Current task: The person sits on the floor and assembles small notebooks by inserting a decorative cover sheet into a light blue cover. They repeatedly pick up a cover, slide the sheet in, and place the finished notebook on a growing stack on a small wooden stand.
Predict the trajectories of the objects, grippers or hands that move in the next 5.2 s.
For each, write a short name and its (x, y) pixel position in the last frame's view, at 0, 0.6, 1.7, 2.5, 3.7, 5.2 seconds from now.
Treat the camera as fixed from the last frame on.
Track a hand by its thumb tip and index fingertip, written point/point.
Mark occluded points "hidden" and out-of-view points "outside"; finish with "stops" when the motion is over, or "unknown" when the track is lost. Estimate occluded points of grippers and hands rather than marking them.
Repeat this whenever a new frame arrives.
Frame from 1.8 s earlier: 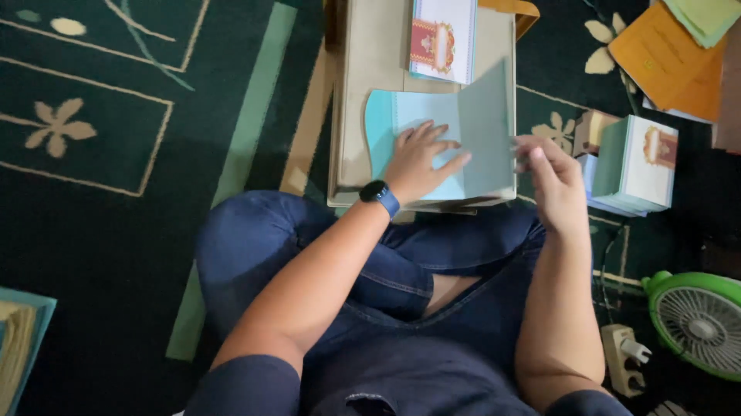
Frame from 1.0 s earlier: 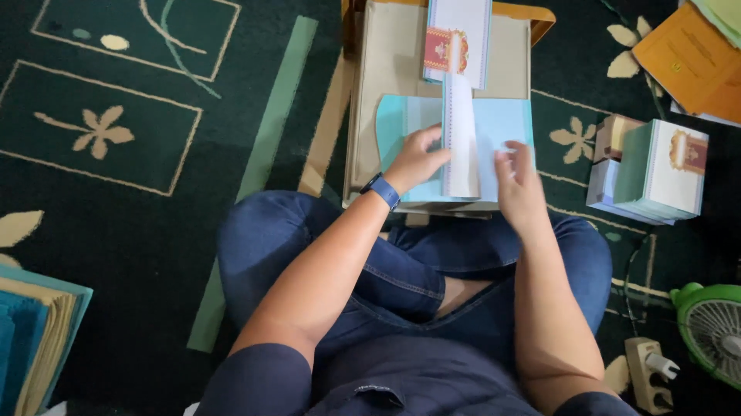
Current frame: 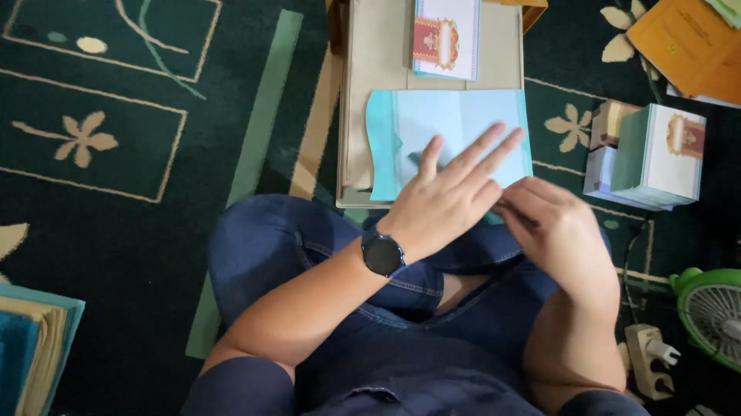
light blue folding card with ornate cover: (492, 202) (491, 144) (475, 126) (464, 129) (451, 27) (451, 27)
light blue folding card with ornate cover: (449, 133) (449, 133) (449, 133) (449, 133) (449, 143) (509, 177)
left hand: (491, 180)/(488, 176) (446, 135)/(457, 109) (443, 149)/(449, 92) (430, 128)/(415, 77) (469, 156)/(459, 144) (461, 168)/(468, 131)
right hand: (503, 216)/(499, 199) (526, 159)/(528, 180) (455, 173)/(473, 140) (469, 158)/(509, 113) (507, 165)/(536, 130) (548, 159)/(494, 133)

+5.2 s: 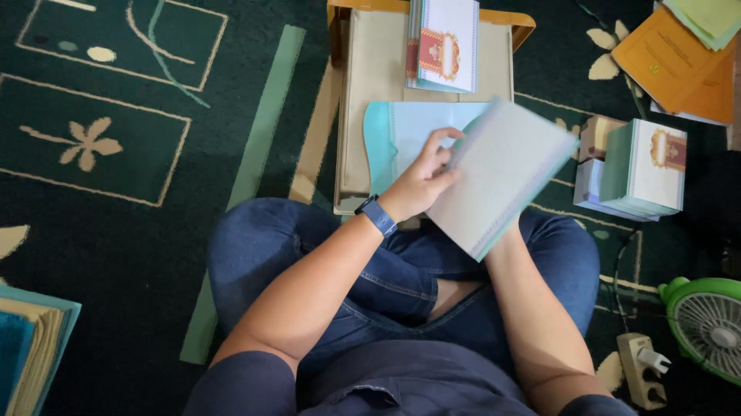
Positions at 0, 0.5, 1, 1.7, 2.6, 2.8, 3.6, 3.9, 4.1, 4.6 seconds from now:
light blue folding card with ornate cover: (500, 176) (483, 158) (479, 164) (485, 49) (443, 44) stops
light blue folding card with ornate cover: (423, 136) (423, 136) (423, 136) (423, 136) (445, 137) (438, 144) (453, 143) (471, 147) (465, 150) (492, 138)
left hand: (456, 171)/(462, 136) (461, 158)/(472, 154) (442, 138)/(410, 88) (426, 123)/(421, 100) (457, 178)/(454, 149) (464, 153)/(455, 150) (448, 148)/(447, 149) (456, 167)/(448, 171) (456, 174)/(446, 171) (430, 134)/(423, 122)
right hand: (538, 164)/(487, 140) (486, 165)/(481, 161) (506, 166)/(512, 141) (486, 107)/(501, 80) (518, 148)/(529, 142) (524, 148)/(491, 149) (476, 156)/(475, 141) (512, 146)/(485, 147) (507, 148)/(467, 150) (559, 137)/(533, 139)

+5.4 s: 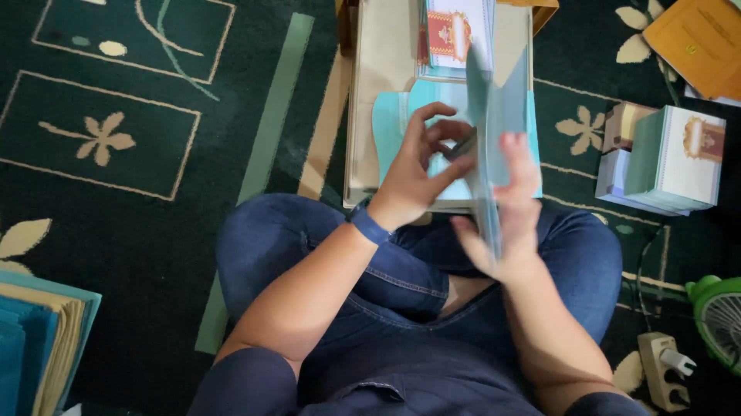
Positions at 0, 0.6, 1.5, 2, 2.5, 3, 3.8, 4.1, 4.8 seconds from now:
light blue folding card with ornate cover: (484, 156) (519, 147) (482, 166) (500, 131) (510, 35) (452, 31) (462, 25) stops
light blue folding card with ornate cover: (452, 133) (452, 133) (452, 133) (452, 133) (452, 133) (452, 133) (476, 140) (494, 158) (483, 153)
left hand: (473, 163)/(454, 113) (473, 177)/(505, 149) (467, 170)/(468, 142) (444, 146)/(443, 142) (443, 133)/(442, 115) (432, 143)/(436, 135) (446, 156)/(421, 124) (447, 154)/(427, 118) (438, 158)/(406, 133)
right hand: (450, 221)/(483, 191) (517, 183)/(585, 124) (510, 169)/(502, 155) (497, 163)/(546, 123) (524, 70)/(559, 36) (458, 45)/(463, 13) (536, 155)/(557, 146) (554, 166)/(559, 151) (543, 136)/(507, 140)

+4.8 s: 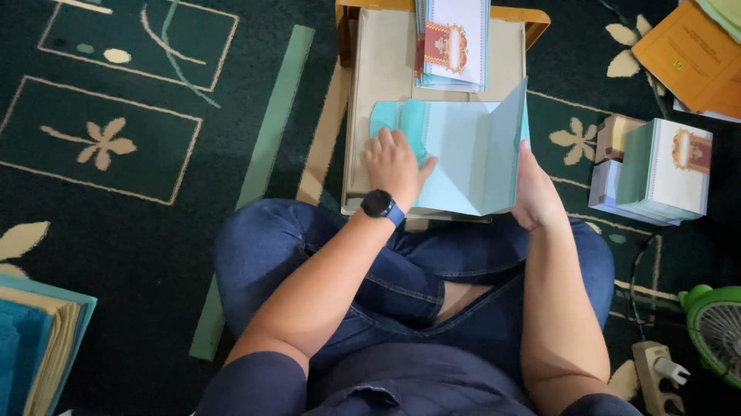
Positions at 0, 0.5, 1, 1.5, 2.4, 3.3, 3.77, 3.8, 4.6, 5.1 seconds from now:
light blue folding card with ornate cover: (472, 157) (450, 153) (467, 154) (482, 180) (440, 102) (456, 32) stops
light blue folding card with ornate cover: hidden (449, 148) (449, 148) (449, 148) (449, 148) (449, 148) (461, 154) (463, 155) (471, 151) (470, 144)
left hand: (431, 163)/(400, 140) (425, 123)/(421, 123) (472, 154)/(478, 153) (456, 183)/(464, 166) (411, 129)/(412, 119) (413, 152)/(375, 110) (412, 152)/(393, 117) (412, 154)/(398, 119) (462, 157)/(458, 147) (461, 160)/(455, 153)
right hand: (530, 142)/(498, 146) (445, 183)/(458, 159) (468, 160)/(460, 144) (543, 148)/(545, 139) (499, 146)/(505, 130) (508, 65)/(527, 56) (523, 161)/(542, 143) (524, 163)/(543, 142) (484, 175)/(472, 161) (475, 170)/(483, 151)

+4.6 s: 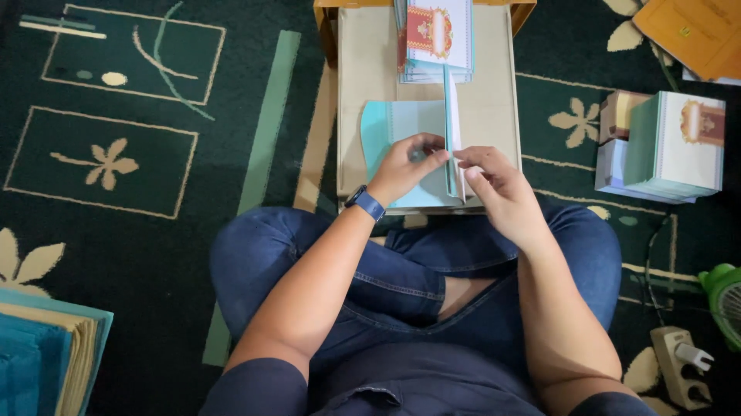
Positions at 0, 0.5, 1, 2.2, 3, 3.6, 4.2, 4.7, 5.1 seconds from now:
light blue folding card with ornate cover: (440, 150) (443, 143) (444, 141) (462, 180) (468, 146) (460, 125) (467, 16) (441, 32) (441, 32)
left hand: (449, 155)/(446, 144) (448, 157)/(444, 151) (444, 149)/(442, 143) (444, 158)/(445, 157) (451, 161)/(415, 104) (421, 138)/(429, 129) (424, 150)/(428, 142) (429, 165)/(429, 156) (447, 174)/(452, 153)
right hand: (467, 172)/(456, 159) (461, 167)/(470, 146) (454, 168)/(459, 147) (477, 179)/(479, 179) (527, 172)/(487, 143) (462, 159)/(511, 117) (482, 4)/outside (467, 25)/(505, 3) (519, 160)/(533, 153)

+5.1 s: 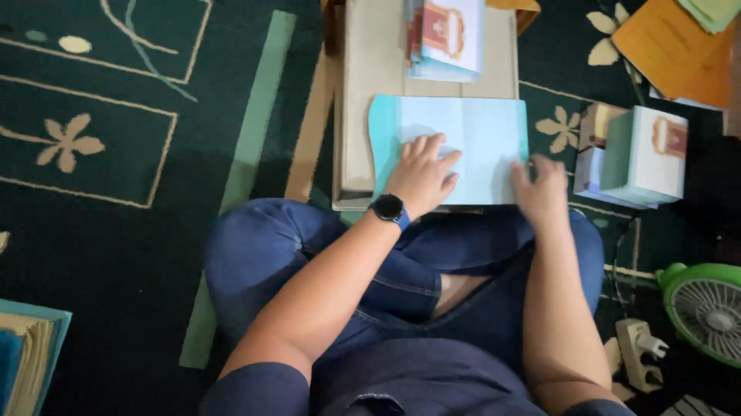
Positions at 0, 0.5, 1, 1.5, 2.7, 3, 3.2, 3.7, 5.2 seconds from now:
light blue folding card with ornate cover: (454, 150) (458, 154) (477, 143) (501, 160) (472, 165) (492, 196) (515, 172) (530, 89) (476, 143)
stack of folded ornate cards: (446, 42) (446, 42) (446, 42) (446, 42) (446, 42) (446, 42) (446, 42) (446, 42) (481, 133)
left hand: (454, 175)/(459, 155) (467, 162)/(461, 159) (456, 156)/(455, 144) (455, 173)/(470, 159) (467, 160)/(457, 157) (479, 184)/(521, 151) (456, 176)/(455, 184) (460, 141)/(453, 104) (446, 134)/(451, 109)
right hand: (516, 165)/(528, 159) (554, 171)/(513, 157) (567, 172)/(553, 146) (539, 165)/(494, 150) (498, 172)/(517, 145) (511, 190)/(502, 181) (502, 176)/(527, 156) (516, 137)/(536, 107) (492, 147)/(496, 117)

